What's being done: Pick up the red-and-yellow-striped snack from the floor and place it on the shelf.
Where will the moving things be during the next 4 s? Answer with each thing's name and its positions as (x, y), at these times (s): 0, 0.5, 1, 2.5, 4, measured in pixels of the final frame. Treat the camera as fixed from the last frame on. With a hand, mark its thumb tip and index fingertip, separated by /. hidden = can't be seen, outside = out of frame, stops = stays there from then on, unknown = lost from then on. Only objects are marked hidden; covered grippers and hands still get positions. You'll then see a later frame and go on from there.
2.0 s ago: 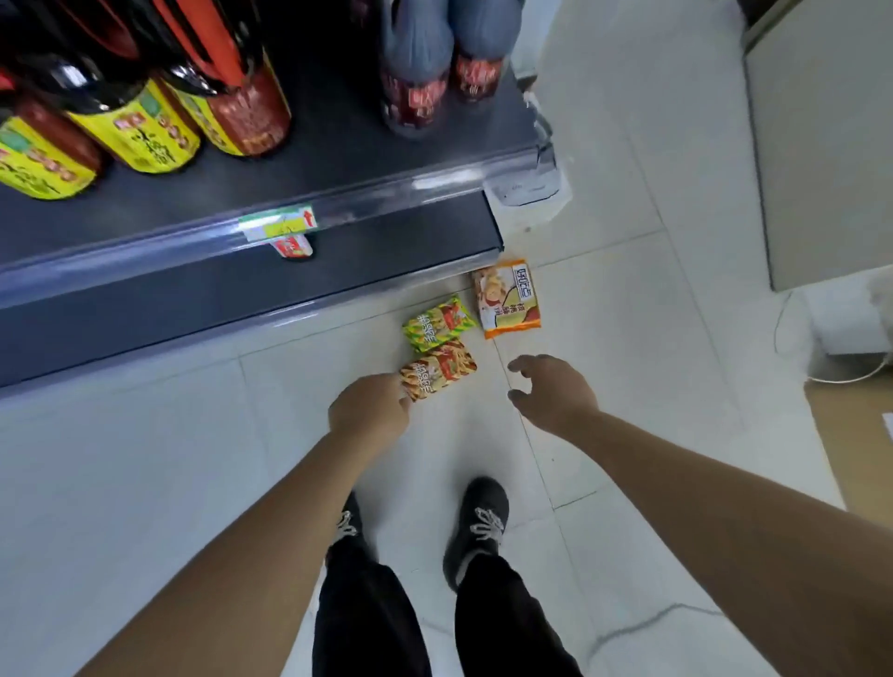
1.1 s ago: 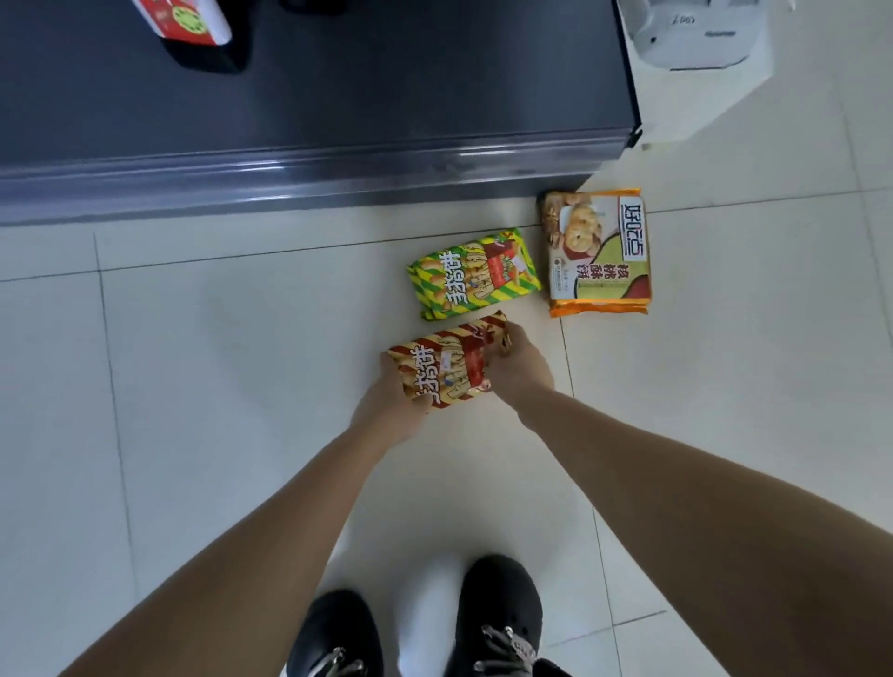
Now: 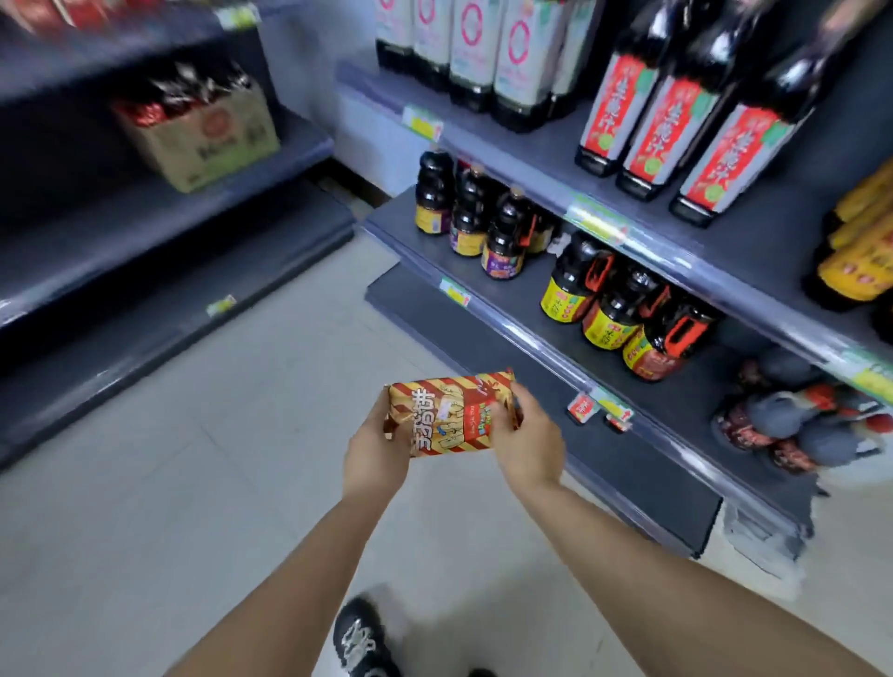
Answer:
red-and-yellow striped snack bag: (451, 413) outside outside hidden hidden
left hand: (401, 414)/(388, 382) outside outside unknown
right hand: (498, 400)/(509, 380) (58, 233)/(103, 218) outside unknown

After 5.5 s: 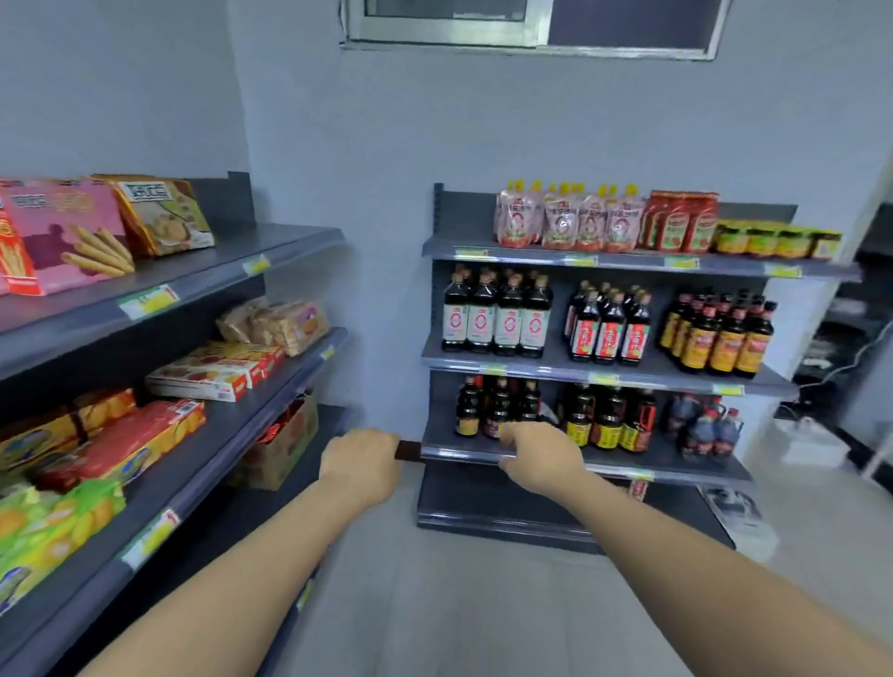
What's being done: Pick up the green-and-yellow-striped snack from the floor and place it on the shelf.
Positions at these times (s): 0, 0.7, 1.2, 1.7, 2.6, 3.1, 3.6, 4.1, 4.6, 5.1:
green-and-yellow striped snack bag: hidden (694, 592) (694, 592) (694, 592) (694, 592) (693, 591) (684, 546) (658, 508) (590, 514) (496, 574)
left hand: (389, 458)/(391, 451) (640, 436)/(631, 431) (710, 454)/(706, 454) (704, 474)/(701, 478) (690, 598)/(679, 596) (682, 594)/(678, 594) (670, 553)/(673, 553) (653, 537)/(661, 532) (593, 559)/(597, 547) (505, 665)/(513, 643)
right hand: (503, 454)/(502, 440) (747, 466)/(743, 460) (809, 478)/(808, 477) (778, 489)/(777, 490) (725, 589)/(724, 589) (708, 590)/(708, 591) (696, 534)/(697, 538) (662, 489)/(664, 491) (584, 484)/(587, 482) (484, 526)/(489, 525)

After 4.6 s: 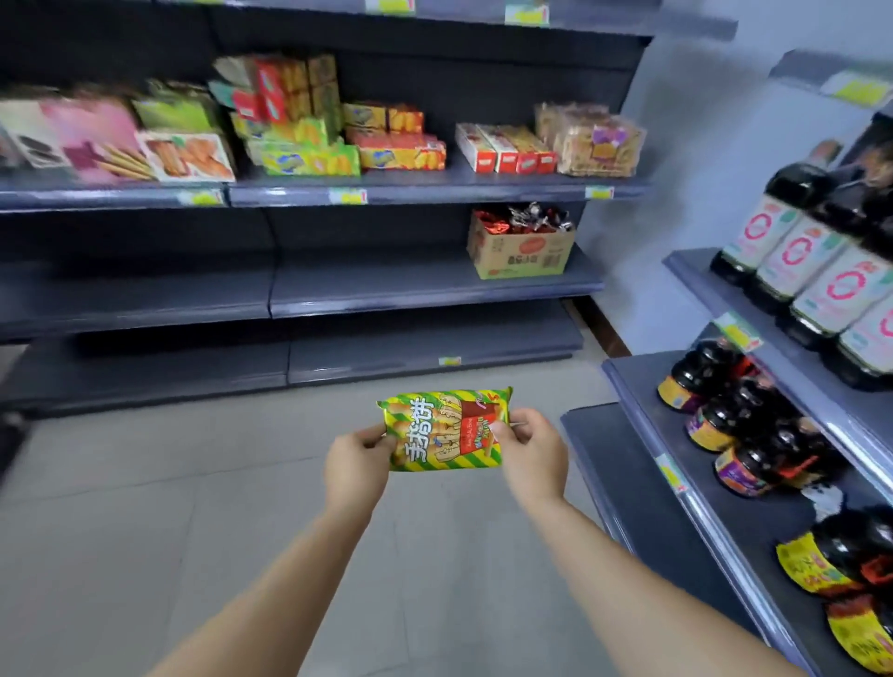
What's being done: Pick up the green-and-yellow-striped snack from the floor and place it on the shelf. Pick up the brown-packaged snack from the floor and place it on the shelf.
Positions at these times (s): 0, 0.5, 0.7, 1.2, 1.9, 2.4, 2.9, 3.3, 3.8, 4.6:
green-and-yellow striped snack bag: (446, 430) (258, 282) (179, 222) outside outside outside outside outside outside hidden
left hand: (387, 440)/(405, 444) (190, 305)/(211, 311) (106, 243)/(130, 232) outside outside outside outside outside outside (197, 126)/(212, 128)
right hand: (496, 420)/(500, 423) (307, 267)/(311, 272) (229, 205)/(235, 206) outside outside outside outside outside outside (242, 174)/(259, 179)

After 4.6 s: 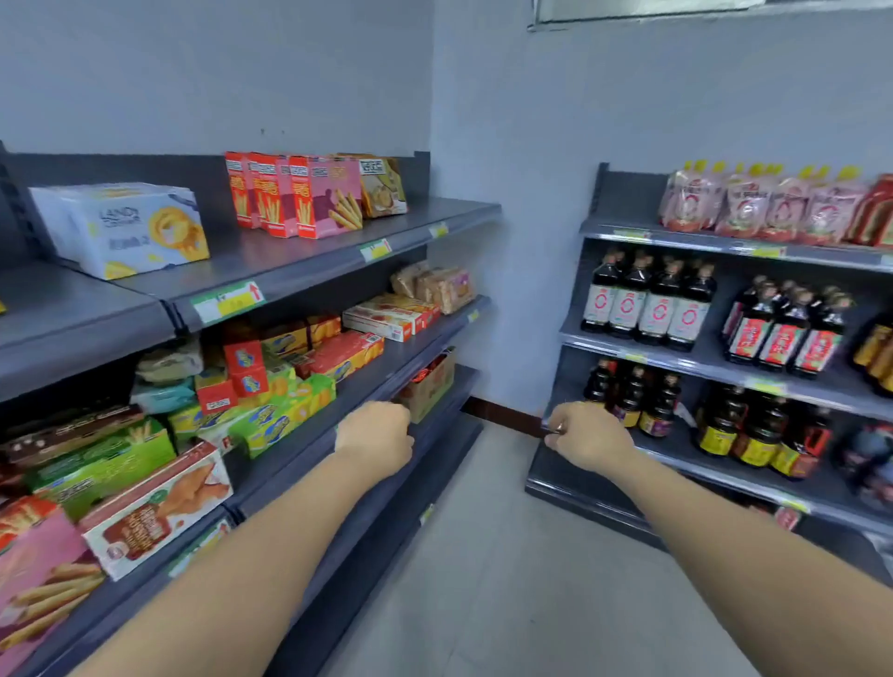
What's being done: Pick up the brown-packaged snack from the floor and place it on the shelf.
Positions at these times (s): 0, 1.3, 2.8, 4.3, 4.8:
left hand: (407, 431)/(399, 426) outside outside outside outside
right hand: (552, 435)/(551, 431) outside outside outside outside

